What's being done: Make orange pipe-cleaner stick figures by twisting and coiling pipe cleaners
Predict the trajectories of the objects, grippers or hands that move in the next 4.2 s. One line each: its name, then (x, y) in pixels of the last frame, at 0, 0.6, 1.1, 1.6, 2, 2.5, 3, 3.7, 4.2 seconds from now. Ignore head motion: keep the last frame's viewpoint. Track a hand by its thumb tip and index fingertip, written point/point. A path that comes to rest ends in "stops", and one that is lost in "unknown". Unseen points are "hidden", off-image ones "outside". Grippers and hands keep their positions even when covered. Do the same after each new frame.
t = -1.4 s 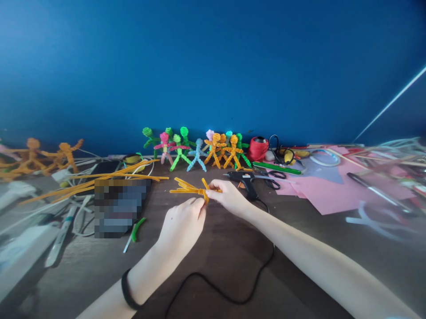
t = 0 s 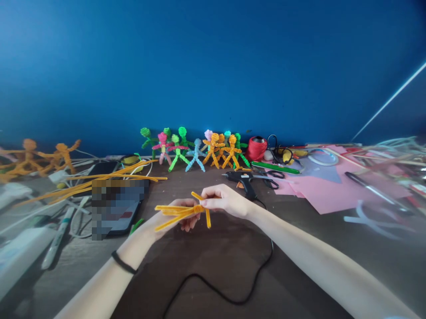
orange pipe-cleaner stick figure: (196, 209) (198, 223) (199, 211) (202, 207) (204, 203) stops
left hand: (201, 210)/(200, 217) (199, 213)/(198, 219) (199, 203)/(199, 209) (197, 203)/(200, 207) (199, 201)/(200, 205) (201, 199)/(202, 205) (205, 202)/(201, 206) (204, 207)/(203, 208) (201, 206)/(201, 205)
right hand: (201, 205)/(207, 209) (203, 219)/(208, 221) (203, 208)/(210, 210) (203, 206)/(209, 209) (200, 200)/(211, 206) (201, 196)/(211, 202) (203, 201)/(209, 205) (201, 201)/(209, 205) (200, 200)/(206, 196)

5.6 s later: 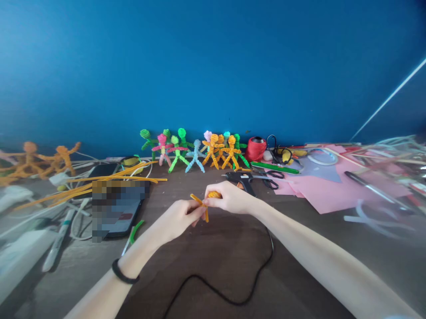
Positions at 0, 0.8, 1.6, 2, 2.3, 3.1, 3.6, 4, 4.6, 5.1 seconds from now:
orange pipe-cleaner stick figure: (203, 205) (203, 206) (195, 197) (194, 196) (193, 198) (191, 203) (188, 206) stops
left hand: (205, 206)/(196, 223) (205, 211)/(203, 220) (201, 200)/(203, 201) (198, 198)/(201, 198) (198, 200)/(200, 200) (197, 201)/(198, 203) (194, 200)/(195, 204) (193, 202)/(189, 198) (194, 205)/(192, 199) (191, 199)/(196, 201)
right hand: (203, 203)/(208, 205) (203, 204)/(210, 206) (204, 201)/(203, 195) (207, 197)/(205, 197) (207, 194)/(206, 194) (204, 196)/(205, 200) (202, 197)/(203, 202) (201, 197)/(204, 202) (202, 196)/(202, 203) (206, 192)/(203, 200)

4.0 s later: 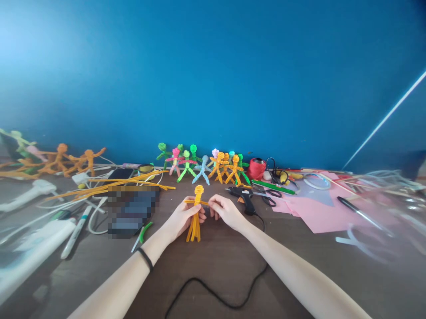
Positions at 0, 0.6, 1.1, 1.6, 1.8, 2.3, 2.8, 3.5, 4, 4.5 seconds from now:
orange pipe-cleaner stick figure: (197, 209) (197, 211) (196, 211) (189, 208) (185, 209) (190, 218) (189, 219) (190, 208) (192, 204) (189, 197)
long orange pipe cleaner: hidden hidden hidden hidden (121, 182) (111, 183) (142, 180) (221, 208) (237, 212) (234, 213)
left hand: (203, 206)/(199, 203) (203, 208)/(202, 204) (201, 204)/(204, 205) (190, 199)/(195, 200) (187, 201)/(190, 203) (192, 209)/(197, 215) (191, 210)/(198, 213) (192, 200)/(198, 201) (193, 199)/(192, 197) (187, 193)/(188, 189)
right hand: (209, 203)/(210, 208) (210, 202)/(209, 209) (213, 200)/(209, 207) (198, 192)/(195, 193) (180, 190)/(177, 190) (161, 194)/(156, 194) (211, 191)/(208, 191) (197, 201)/(195, 202) (217, 195)/(215, 195) (210, 207)/(208, 212)

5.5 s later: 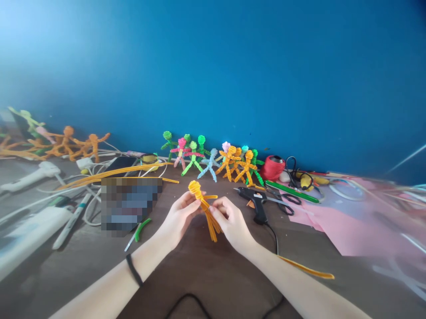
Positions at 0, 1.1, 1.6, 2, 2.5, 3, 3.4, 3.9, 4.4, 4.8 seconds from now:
orange pipe-cleaner stick figure: (204, 206) (203, 215) (201, 218) (201, 218) (199, 225) (201, 227) (204, 225) (201, 219) (201, 216) (201, 215)
long orange pipe cleaner: (273, 253) (275, 255) (275, 254) (278, 255) (277, 252) (215, 213) (213, 214) (265, 245) (256, 230) (256, 229)
left hand: (203, 201)/(204, 194) (206, 203)/(208, 198) (206, 205)/(210, 195) (207, 207)/(212, 197) (209, 214)/(215, 205) (210, 217)/(218, 210) (213, 214)/(220, 211) (207, 207)/(208, 200) stops
right hand: (212, 208)/(214, 213) (208, 215)/(212, 220) (206, 218)/(212, 224) (207, 218)/(211, 223) (211, 217)/(212, 219) (213, 212)/(215, 216) (212, 212)/(214, 217) (209, 219)/(208, 221) (212, 218)/(206, 219) (212, 219)/(206, 220)

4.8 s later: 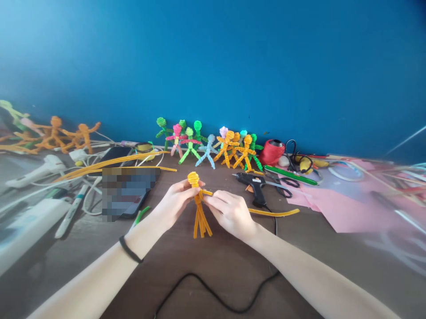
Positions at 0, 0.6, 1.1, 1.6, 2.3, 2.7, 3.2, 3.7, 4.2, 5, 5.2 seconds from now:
long orange pipe cleaner: (253, 211) (263, 211) (259, 206) (253, 210) (261, 214) (255, 204) (258, 219) (262, 216) (260, 211) (254, 210) (256, 210)
left hand: (203, 189)/(204, 187) (207, 193)/(209, 187) (204, 194)/(205, 194) (202, 187)/(201, 183) (210, 195)/(211, 192) (206, 192)/(205, 191) (201, 186)/(201, 183) (207, 191)/(208, 189) (207, 192)/(206, 191) (204, 186)/(204, 183) (207, 190)/(208, 187)
right hand: (209, 204)/(203, 205) (214, 194)/(211, 198) (214, 193)/(210, 200) (207, 205)/(202, 209) (215, 194)/(209, 195) (216, 192)/(210, 196) (209, 207)/(199, 204) (216, 195)/(212, 199) (218, 194)/(216, 201) (209, 203)/(207, 207) (209, 202)/(209, 207)

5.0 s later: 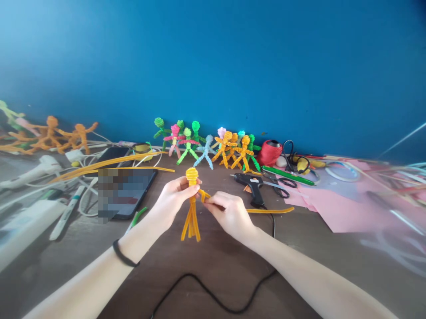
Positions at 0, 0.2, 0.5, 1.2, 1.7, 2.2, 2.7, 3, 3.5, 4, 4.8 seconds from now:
orange pipe-cleaner stick figure: (192, 198) (195, 203) (194, 207) (194, 209) (190, 205) (189, 206) (188, 206) (187, 199) (189, 208) (187, 206) (187, 201)
left hand: (201, 187)/(201, 184) (203, 190)/(204, 188) (206, 198)/(208, 194) (204, 203)/(204, 205) (201, 195)/(199, 202) (202, 199)/(201, 201) (200, 200)/(198, 206) (199, 189)/(196, 195) (202, 199)/(202, 201) (201, 198)/(198, 202) (198, 189)/(198, 192)
right hand: (206, 203)/(204, 208) (206, 203)/(205, 208) (210, 199)/(208, 202) (210, 197)/(210, 200) (211, 200)/(207, 203) (207, 202)/(208, 207) (211, 200)/(208, 203) (210, 200)/(205, 201) (208, 201)/(206, 205) (217, 195)/(213, 199) (210, 203)/(204, 205)

